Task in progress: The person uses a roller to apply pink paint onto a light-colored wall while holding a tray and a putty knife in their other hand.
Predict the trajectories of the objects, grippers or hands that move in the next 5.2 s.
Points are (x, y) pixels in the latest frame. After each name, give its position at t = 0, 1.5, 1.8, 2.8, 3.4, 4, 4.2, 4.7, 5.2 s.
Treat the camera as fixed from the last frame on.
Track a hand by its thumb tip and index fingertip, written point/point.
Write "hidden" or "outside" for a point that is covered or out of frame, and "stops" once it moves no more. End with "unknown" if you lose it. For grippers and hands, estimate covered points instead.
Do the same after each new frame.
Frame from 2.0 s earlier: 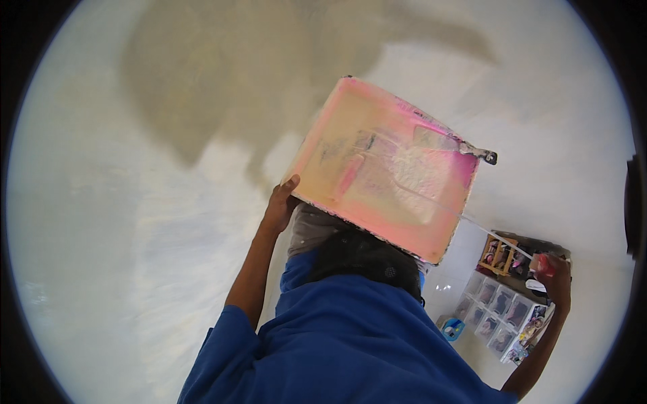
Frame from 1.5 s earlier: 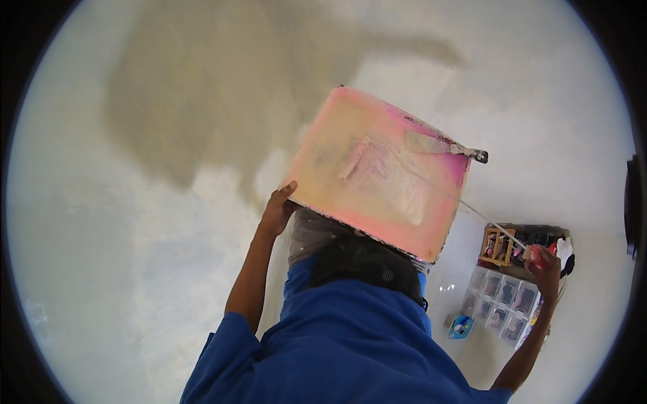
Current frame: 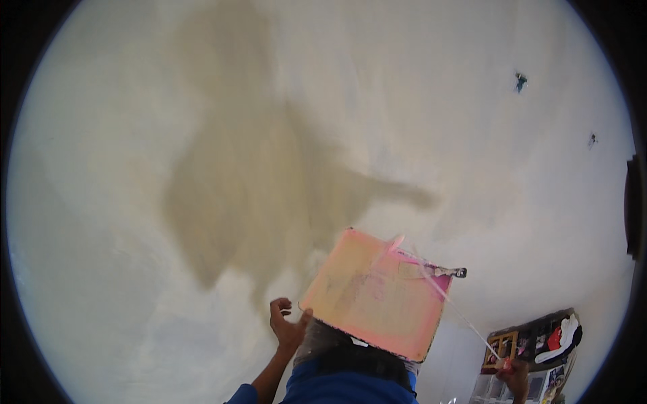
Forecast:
long-handled pink paint roller: (455, 308) (293, 88) (278, 64) (241, 39) (253, 105) (244, 74) (255, 120) (274, 176) (265, 140)
left hand: (310, 309)/(288, 302) (292, 171)/(283, 171) (276, 134)/(268, 136) (235, 96)/(231, 100) (247, 164)/(243, 167) (237, 133)/(233, 137) (253, 179)/(249, 183) (269, 232)/(263, 235) (255, 201)/(250, 203)
right hand: (497, 374)/(501, 365) (442, 311)/(434, 310) (434, 312)/(433, 307) (442, 312)/(439, 311) (445, 312)/(440, 311) (446, 310)/(440, 310) (448, 311)/(442, 312) (452, 311)/(444, 314) (452, 306)/(442, 311)

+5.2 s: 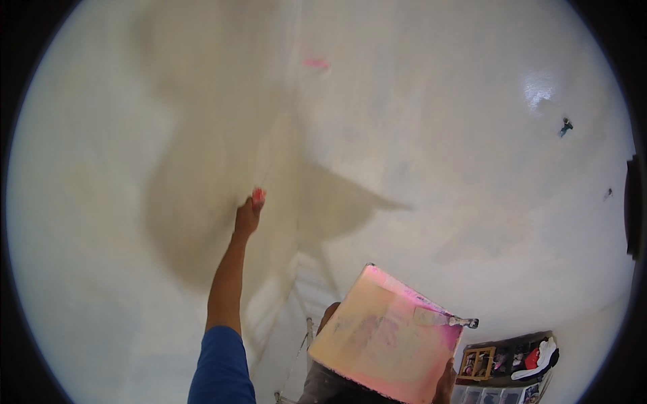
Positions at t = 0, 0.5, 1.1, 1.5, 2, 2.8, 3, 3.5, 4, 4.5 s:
long-handled pink paint roller: (283, 131) (300, 123) (292, 91) (298, 15) (305, 50) (329, 118) (317, 69) (363, 79) (367, 45) (351, 142)
left hand: (261, 201)/(255, 201) (281, 200)/(273, 200) (267, 165)/(258, 165) (265, 86)/(254, 91) (280, 132)/(269, 132) (300, 200)/(290, 200) (280, 152)/(267, 153) (343, 165)/(328, 166) (350, 133)/(335, 139) (320, 223)/(308, 221)
right hand: (456, 357)/(443, 355) (452, 358)/(439, 358) (451, 355)/(437, 356) (452, 356)/(438, 357) (445, 355)/(432, 357) (444, 358)/(431, 359) (445, 358)/(432, 358) (443, 356)/(429, 357) stops

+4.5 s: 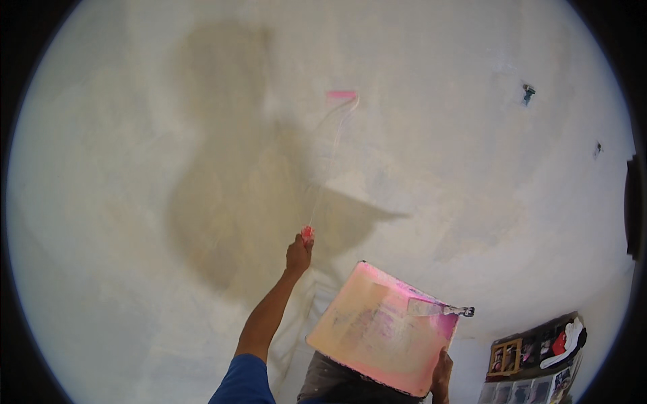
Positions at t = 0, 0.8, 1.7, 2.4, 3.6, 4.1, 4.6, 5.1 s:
long-handled pink paint roller: (328, 167) (314, 149) (320, 196) (312, 153) (278, 139) (298, 195) (299, 183) (307, 198)
left hand: (312, 241)/(303, 241) (292, 222)/(283, 221) (307, 265)/(298, 268) (300, 225)/(292, 226) (260, 204)/(254, 205) (282, 254)/(277, 255) (282, 245)/(277, 246) (288, 258)/(282, 260)

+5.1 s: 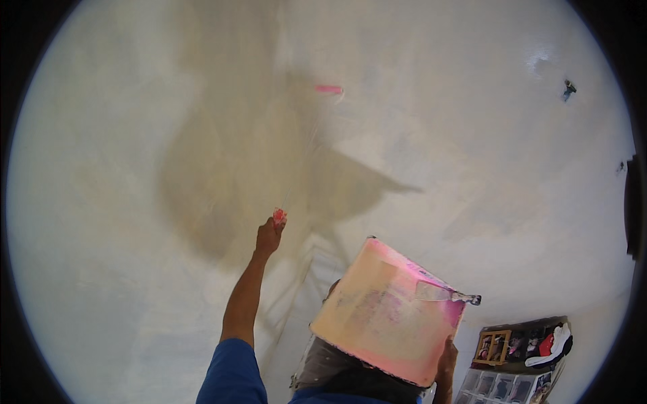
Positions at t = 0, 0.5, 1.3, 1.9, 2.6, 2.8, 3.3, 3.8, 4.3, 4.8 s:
long-handled pink paint roller: (307, 154) (344, 165) (347, 151) (346, 143) (368, 145) (368, 133) (371, 117) (369, 113) (357, 186) (369, 128)
left hand: (283, 221)/(276, 222) (321, 237)/(310, 238) (330, 225)/(324, 220) (323, 219)/(319, 213) (349, 221)/(338, 221) (350, 216)/(339, 214) (356, 203)/(346, 202) (349, 198)/(337, 197) (340, 254)/(330, 253) (363, 213)/(359, 215)

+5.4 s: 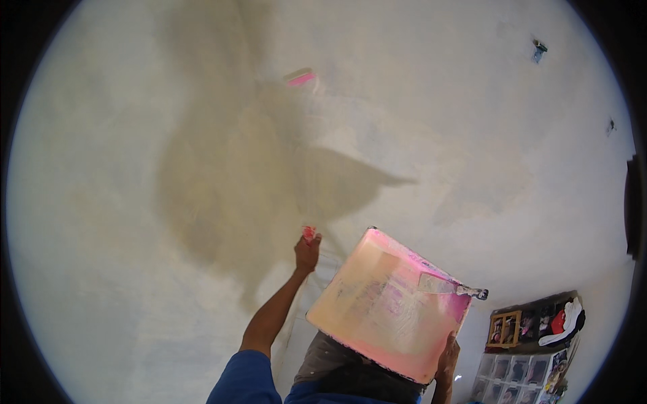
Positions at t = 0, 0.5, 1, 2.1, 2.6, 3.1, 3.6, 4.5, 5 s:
pink paint tray: (391, 305) (392, 305) (393, 306) (390, 304) (390, 305) (390, 306) (390, 303) (405, 317) (404, 316)
long-handled pink paint roller: (309, 157) (280, 131) (277, 128) (326, 147) (342, 175) (329, 235) (298, 229) (384, 189) (493, 205)
left hand: (317, 235)/(312, 235) (280, 204)/(277, 211) (270, 204)/(266, 207) (310, 228)/(304, 227) (324, 249)/(319, 250) (317, 297)/(309, 300) (291, 301)/(285, 304) (339, 324)/(336, 310) (358, 352)/(329, 316)
right hand: (455, 331)/(442, 331) (456, 332)/(445, 329) (455, 332)/(445, 330) (454, 331)/(441, 331) (452, 332)/(439, 332) (452, 333)/(439, 334) (440, 328)/(437, 326) (373, 342)/(381, 325) (412, 341)/(417, 330)

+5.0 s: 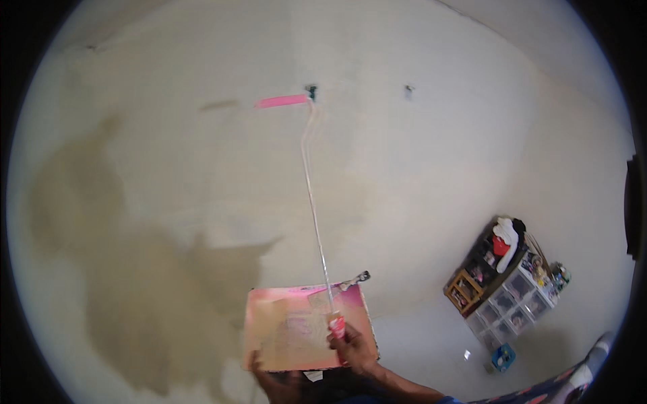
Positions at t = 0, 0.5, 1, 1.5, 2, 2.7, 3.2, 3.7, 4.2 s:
pink paint tray: (308, 327) (308, 330) (295, 315) (304, 315) (304, 315) (306, 312) (308, 312) (309, 307) (305, 307)
long-handled pink paint roller: (313, 214) (349, 253) (363, 271) (347, 306) (336, 312) (349, 305) (360, 319) (387, 335) (376, 310)
left hand: (292, 370)/(252, 356) (252, 365)/(260, 367) (234, 322)/(244, 316) (240, 316)/(251, 310) (242, 317)/(252, 309) (245, 317)/(255, 311) (243, 314)/(256, 309) (246, 300)/(263, 298) (243, 302)/(259, 297)
right hand: (328, 340)/(328, 332) (389, 338)/(395, 341) (435, 337)/(440, 335) (435, 341)/(437, 333) (422, 337)/(423, 329) (437, 336)/(436, 326) (447, 353)/(450, 343) (453, 377)/(465, 367) (430, 368)/(442, 366)

